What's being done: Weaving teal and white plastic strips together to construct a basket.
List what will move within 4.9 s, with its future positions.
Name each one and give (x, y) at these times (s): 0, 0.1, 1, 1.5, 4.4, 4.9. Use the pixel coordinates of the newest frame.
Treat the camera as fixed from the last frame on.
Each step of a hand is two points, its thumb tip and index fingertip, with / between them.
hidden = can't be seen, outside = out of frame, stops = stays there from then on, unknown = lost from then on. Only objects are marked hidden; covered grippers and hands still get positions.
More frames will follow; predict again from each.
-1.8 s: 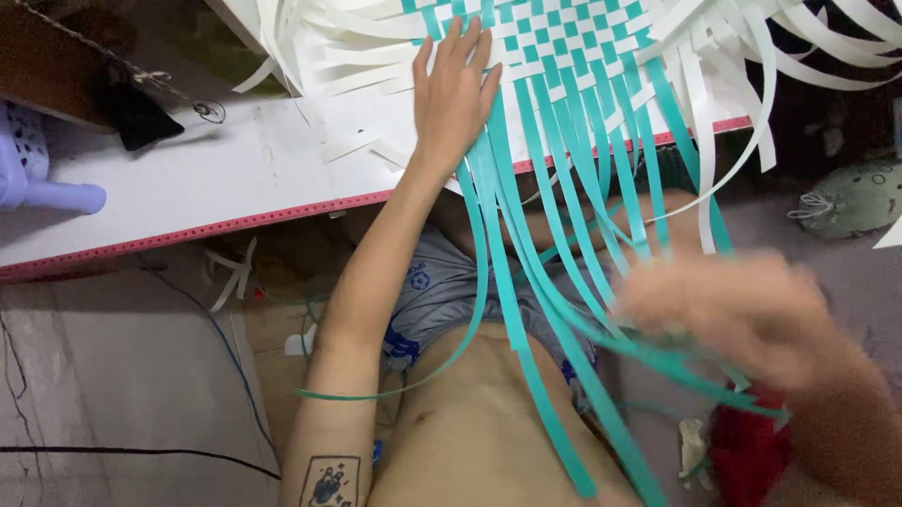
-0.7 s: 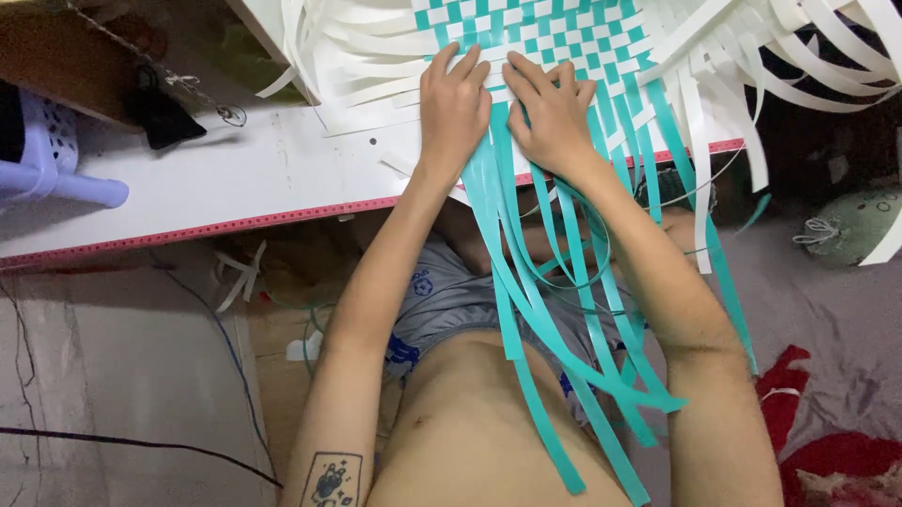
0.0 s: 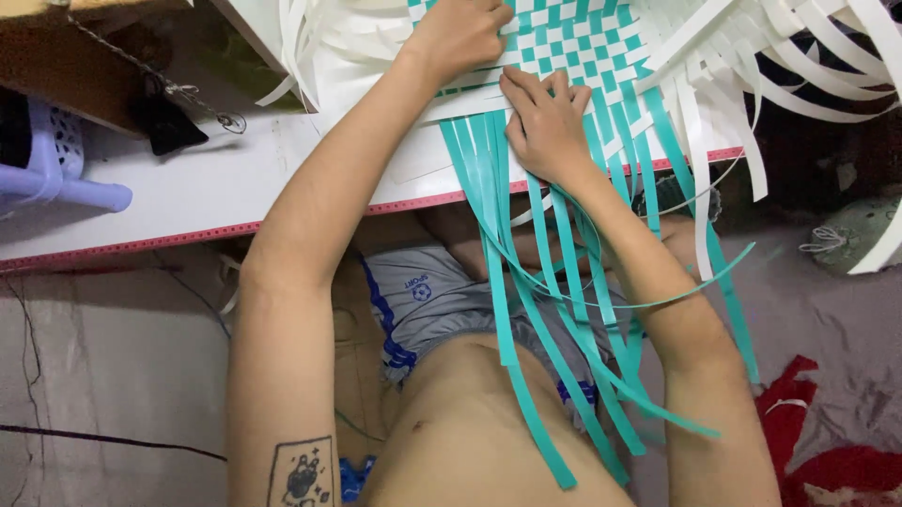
teal and white woven strip panel: (558, 76) (558, 77) (555, 77) (547, 71) (538, 87) (535, 81)
left hand: (481, 30)/(481, 44) (489, 41)/(489, 46) (483, 86)/(494, 61) (479, 89)/(481, 62) (475, 92)/(477, 68) (471, 94)/(475, 69)
right hand: (517, 108)/(500, 78) (517, 107)/(501, 80) (515, 105)/(500, 70) (514, 88)/(494, 64) (560, 18)/(552, 42) unknown

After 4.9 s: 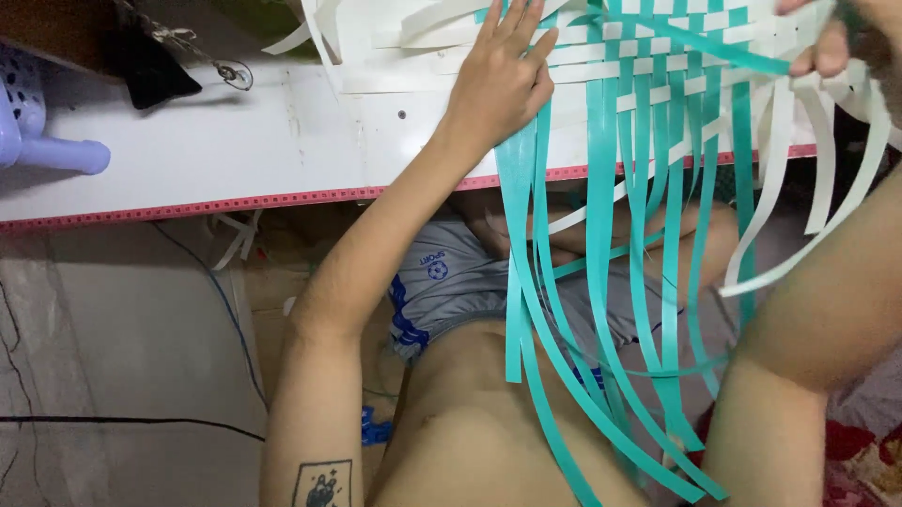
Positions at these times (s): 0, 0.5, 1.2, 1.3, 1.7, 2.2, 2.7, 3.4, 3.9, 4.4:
left hand: (546, 64)/(556, 33) (549, 58)/(552, 31) (544, 60)/(565, 10) (547, 59)/(565, 8) (548, 61)/(565, 8) (550, 61)/(564, 8) (545, 65)/(561, 24) (540, 60)/(563, 34) (537, 57)/(567, 14) (539, 64)/(561, 50)

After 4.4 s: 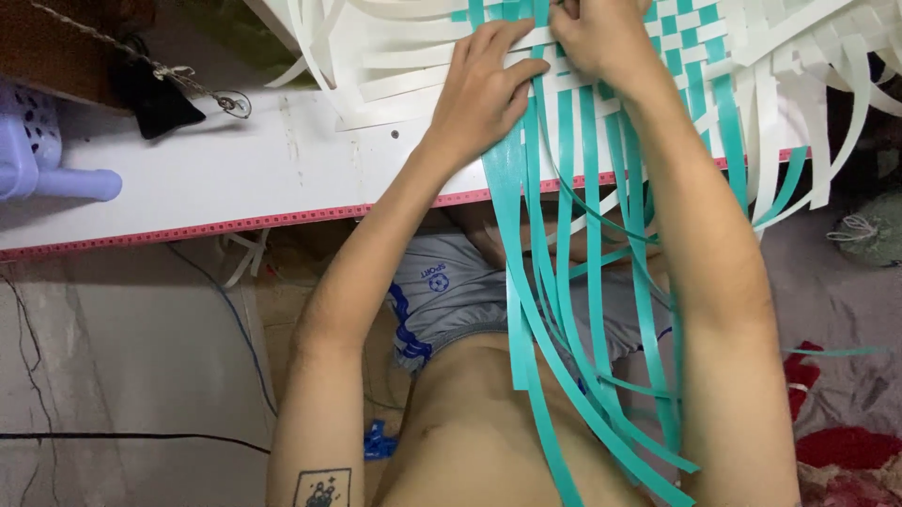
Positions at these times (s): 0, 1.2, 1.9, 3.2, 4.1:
left hand: (523, 81)/(543, 67) (519, 82)/(544, 58) (521, 78)/(534, 63) (520, 73)/(536, 39) (520, 56)/(533, 58)
right hand: (562, 7)/(575, 26) (581, 21)/outside (565, 51)/(538, 12) (583, 58)/(552, 51) (577, 36)/(558, 22)

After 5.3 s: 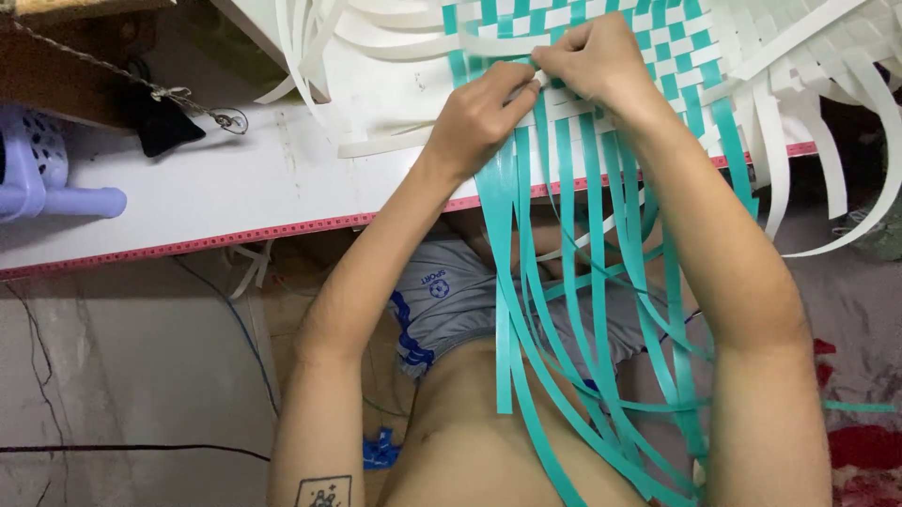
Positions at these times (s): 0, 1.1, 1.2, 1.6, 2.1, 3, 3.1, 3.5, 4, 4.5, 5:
left hand: (529, 83)/(531, 85) (539, 100)/(536, 108) (538, 96)/(536, 105) (535, 96)/(518, 113) (534, 89)/(521, 102) (537, 100)/(564, 80) (538, 103)/(557, 90) (545, 92)/(545, 72) (536, 105)/(560, 86) (563, 129)/(558, 82) (524, 98)/(528, 73)
right hand: (537, 48)/(549, 76) (563, 19)/(568, 40) (571, 10)/(587, 32) outside (587, 45)/(575, 31) (586, 88)/(563, 51) (591, 88)/(570, 63) (583, 149)/(575, 103) (568, 150)/(560, 114) (583, 123)/(568, 108) (566, 95)/(564, 75)

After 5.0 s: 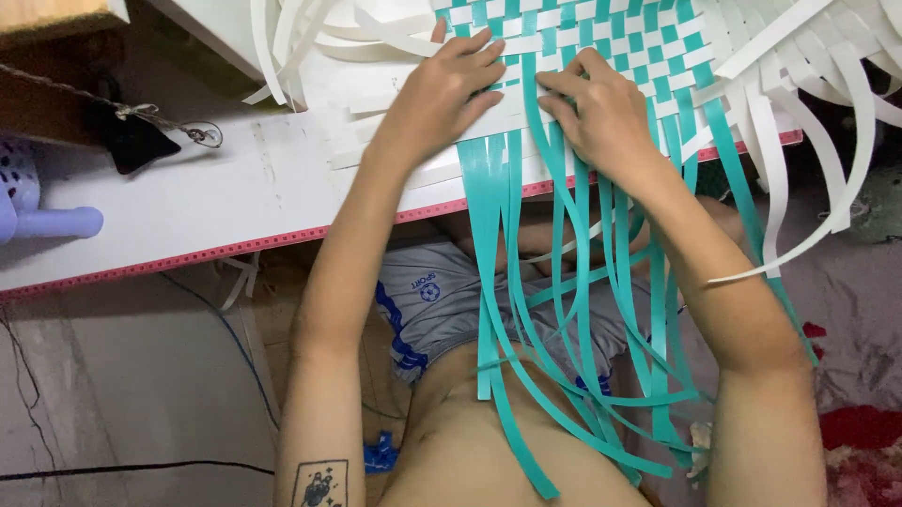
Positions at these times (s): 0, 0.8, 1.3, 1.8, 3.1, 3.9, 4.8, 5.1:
left hand: (502, 100)/(505, 75) (478, 99)/(491, 75) (500, 74)/(502, 83) (495, 137)/(533, 81) (512, 101)/(520, 118) (501, 108)/(507, 120) (489, 142)/(525, 110) (521, 157)/(537, 148)
right hand: (544, 96)/(541, 75) (541, 98)/(539, 80) (542, 102)/(543, 76) (584, 54)/(576, 62) (540, 109)/(543, 95) (542, 115)/(551, 116) (536, 115)/(543, 88) (540, 122)/(543, 97)

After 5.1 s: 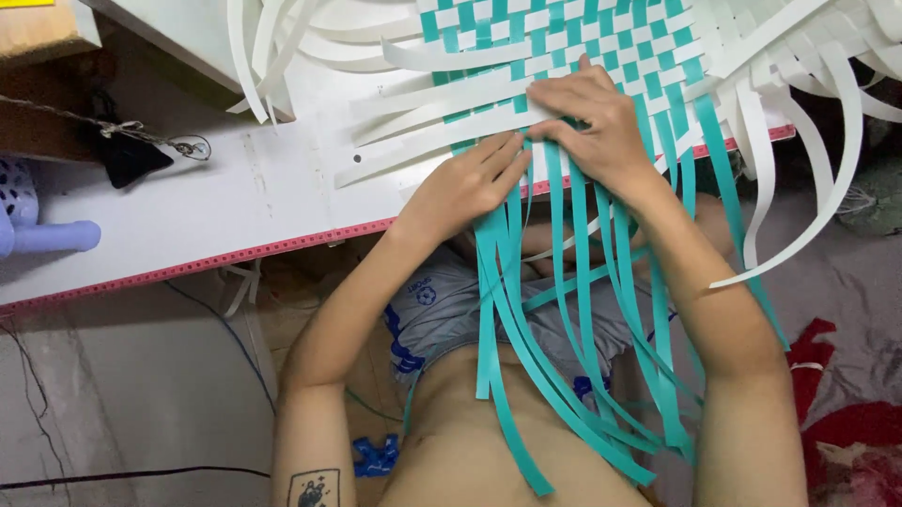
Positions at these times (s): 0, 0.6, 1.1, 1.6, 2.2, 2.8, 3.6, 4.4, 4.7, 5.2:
left hand: (509, 161)/(524, 151) (510, 129)/(522, 123) (501, 123)/(509, 130) (513, 129)/(522, 121) (506, 133)/(521, 124) (516, 137)/(509, 152) (540, 144)/(527, 166) (533, 186)/(542, 152) (529, 189)/(542, 152) (496, 98)/(500, 58)
right hand: (527, 125)/(529, 99) (529, 166)/(537, 145) (537, 183)/(547, 159) (553, 205)/(563, 195) (549, 128)/(542, 141) (516, 130)/(540, 131) (537, 132)/(538, 132) (523, 100)/(518, 60) (520, 104)/(506, 59) (515, 105)/(506, 61)

